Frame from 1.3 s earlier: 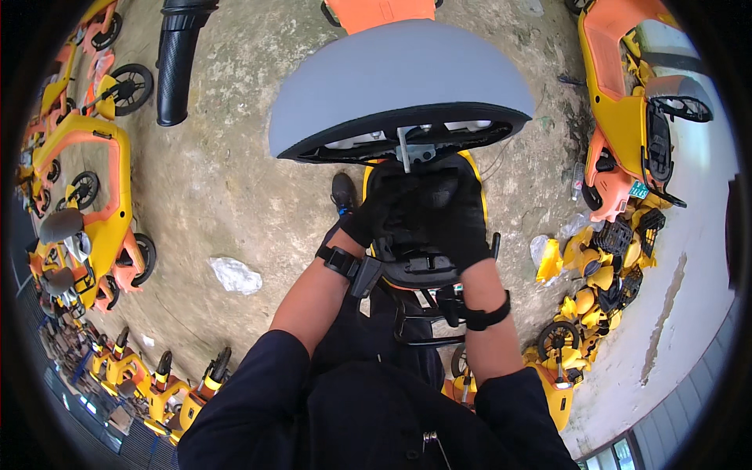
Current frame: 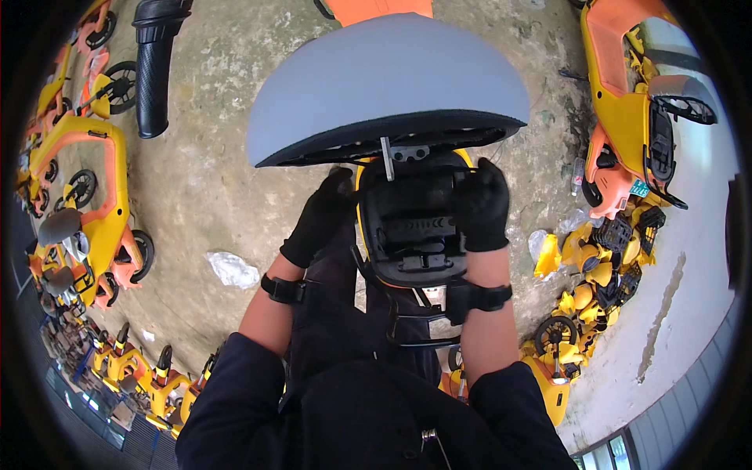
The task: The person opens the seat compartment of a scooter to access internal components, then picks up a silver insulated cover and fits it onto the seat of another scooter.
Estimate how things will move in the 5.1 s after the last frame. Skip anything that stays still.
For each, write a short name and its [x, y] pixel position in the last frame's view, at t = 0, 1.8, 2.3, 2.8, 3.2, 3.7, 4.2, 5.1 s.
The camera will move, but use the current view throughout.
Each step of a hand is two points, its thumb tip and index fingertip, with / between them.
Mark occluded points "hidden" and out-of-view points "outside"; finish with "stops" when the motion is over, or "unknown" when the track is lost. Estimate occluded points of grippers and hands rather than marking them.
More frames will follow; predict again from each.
silver insulated seat cover: hidden [80, 242] [80, 242] [80, 242] [80, 242] [80, 234] [70, 258] [42, 299]
left hand: [351, 194]/[351, 178] [226, 317]/[239, 311] [164, 311]/[169, 299] [252, 352]/[252, 352] [221, 335]/[223, 334] [153, 342]/[158, 342] [116, 300]/[118, 300] [53, 285]/[50, 278]
right hand: [484, 163]/[490, 185] [181, 252]/[188, 266] [157, 263]/[163, 258] [140, 232]/[146, 225] [111, 240]/[114, 235] [102, 213]/[101, 191] [87, 231]/[87, 218] [64, 276]/[66, 269]

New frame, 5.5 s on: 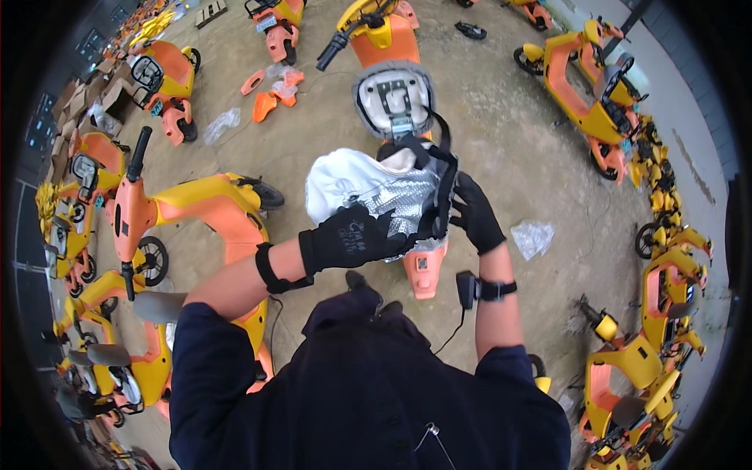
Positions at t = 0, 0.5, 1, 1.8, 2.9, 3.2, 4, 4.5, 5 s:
silver insulated seat cover: [378, 194] [400, 272] [388, 286] [344, 269] [301, 234] [322, 247] [343, 175] [328, 225] [334, 235]
left hand: [382, 238]/[413, 241] [388, 264]/[377, 211] [374, 245]/[383, 214] [354, 234]/[363, 208] [332, 258]/[357, 252] [324, 225]/[336, 213] [321, 171]/[325, 149] [346, 229]/[342, 226] [338, 169]/[347, 151]
right hand: [456, 184]/[451, 173] [450, 227]/[444, 221] [445, 254]/[435, 239] [397, 238]/[387, 233] [347, 238]/[349, 178] [375, 249]/[374, 218] [419, 185]/[429, 184] [388, 213]/[387, 164] [395, 210]/[390, 191]

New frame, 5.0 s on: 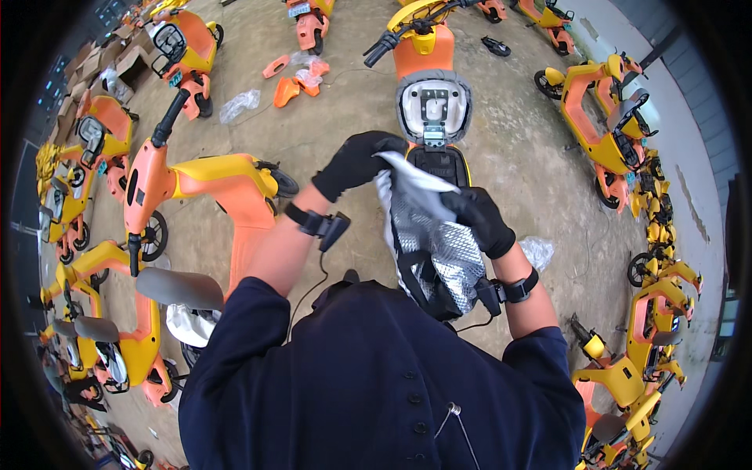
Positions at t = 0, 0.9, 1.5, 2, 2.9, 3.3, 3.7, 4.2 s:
silver insulated seat cover: [430, 235] [424, 252] [456, 205] [438, 231] [435, 171] [451, 178] [453, 224] [440, 176]
left hand: [389, 167]/[400, 151] [411, 227]/[428, 217] [424, 185]/[425, 169] [424, 164]/[434, 168] [336, 124]/[354, 121] [383, 179]/[392, 163] [440, 189]/[455, 153] [399, 149]/[403, 140]
right hand: [447, 215]/[444, 197] [438, 210]/[426, 203] [497, 179]/[497, 160] [487, 205]/[486, 201] [536, 199]/[523, 189] [524, 186]/[511, 174] [512, 176]/[489, 167] [492, 211]/[510, 197]

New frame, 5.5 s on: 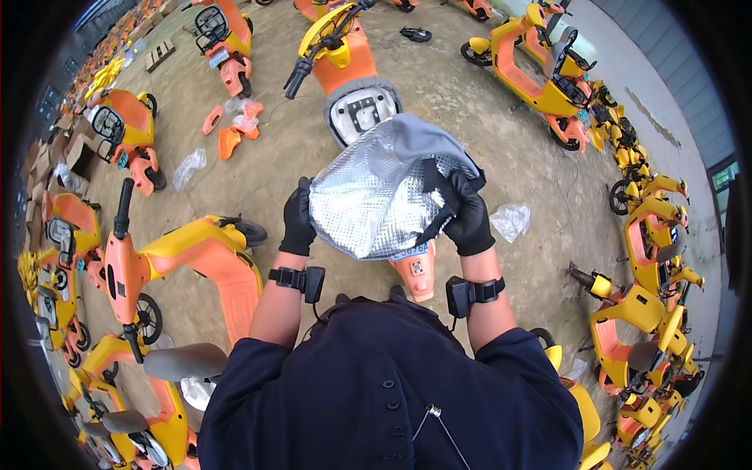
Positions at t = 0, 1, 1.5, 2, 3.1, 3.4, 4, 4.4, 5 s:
silver insulated seat cover: [390, 190] [375, 229] [338, 219] [339, 202] [369, 229] [339, 200] [331, 192] [330, 188] [331, 173]
left hand: [302, 182]/[322, 182] [315, 171]/[310, 183] [273, 160]/[288, 165] [251, 160]/[268, 172] [312, 173]/[328, 183] [278, 158]/[286, 158] [264, 164]/[281, 163] [250, 177]/[265, 178] [268, 182]/[277, 172]
right hand: [460, 182]/[444, 168] [460, 188]/[438, 173] [422, 223]/[402, 221] [453, 181]/[408, 170] [426, 183]/[407, 167] [415, 191]/[379, 188] [428, 194]/[395, 175] [405, 204]/[408, 165] [396, 186]/[409, 158]

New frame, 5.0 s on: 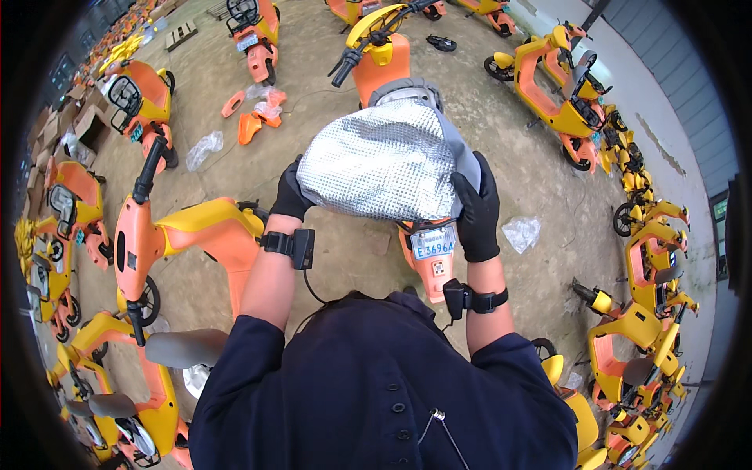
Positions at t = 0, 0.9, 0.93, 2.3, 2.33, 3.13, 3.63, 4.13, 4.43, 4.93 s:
silver insulated seat cover: [385, 162] [413, 219] [414, 218] [424, 240] [423, 240] [391, 203] [438, 195] [426, 156] [414, 151] [324, 165]
gray hinged scooter seat: [407, 92] [407, 92] [407, 92] [407, 92] [407, 92] [407, 92] [407, 92] [407, 92] [407, 92] [411, 123]
left hand: [310, 165]/[320, 156] [375, 159]/[371, 158] [368, 160]/[363, 160] [386, 174]/[393, 153] [383, 173]/[389, 155] [305, 160]/[324, 161] [420, 155]/[425, 140] [394, 113]/[398, 124] [368, 147]/[374, 149] [316, 168]/[314, 168]
right hand: [460, 180]/[468, 156] [480, 193]/[464, 160] [482, 195]/[468, 161] [484, 218]/[469, 171] [485, 214]/[468, 170] [465, 169]/[438, 164] [446, 154]/[430, 134] [460, 135]/[443, 131] [449, 108]/[442, 106] [440, 98]/[444, 99]

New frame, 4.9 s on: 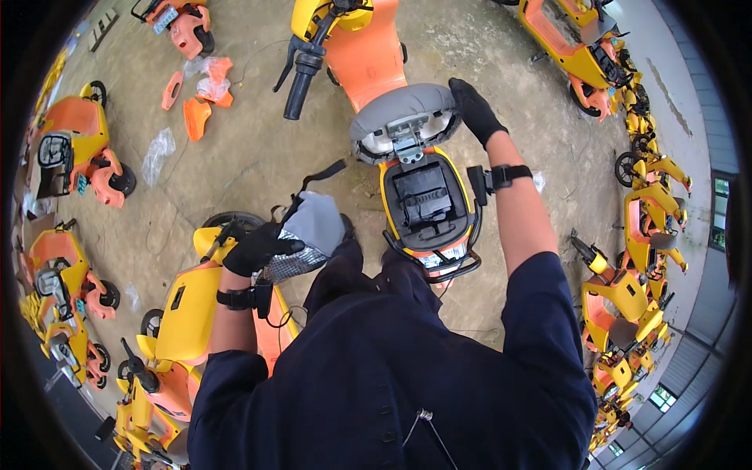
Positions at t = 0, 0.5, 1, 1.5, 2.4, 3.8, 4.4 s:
silver insulated seat cover: [305, 235] [288, 250] [373, 270] [430, 244] [447, 214] [423, 216] [423, 211]
gray hinged scooter seat: [405, 120] [415, 193] [415, 196] [410, 179] [410, 179] hidden hidden
left hand: [299, 252]/[293, 236] [272, 245]/[274, 229] [359, 297]/[357, 276] [379, 219]/[379, 217] [403, 192]/[408, 187] [373, 187]/[377, 191] [373, 194]/[376, 194]
right hand: [449, 90]/[451, 81] [455, 189]/[474, 187] [450, 210]/[457, 187] [465, 206]/[460, 205] [479, 180]/[481, 186] [436, 168]/[437, 171] [435, 160]/[445, 167]

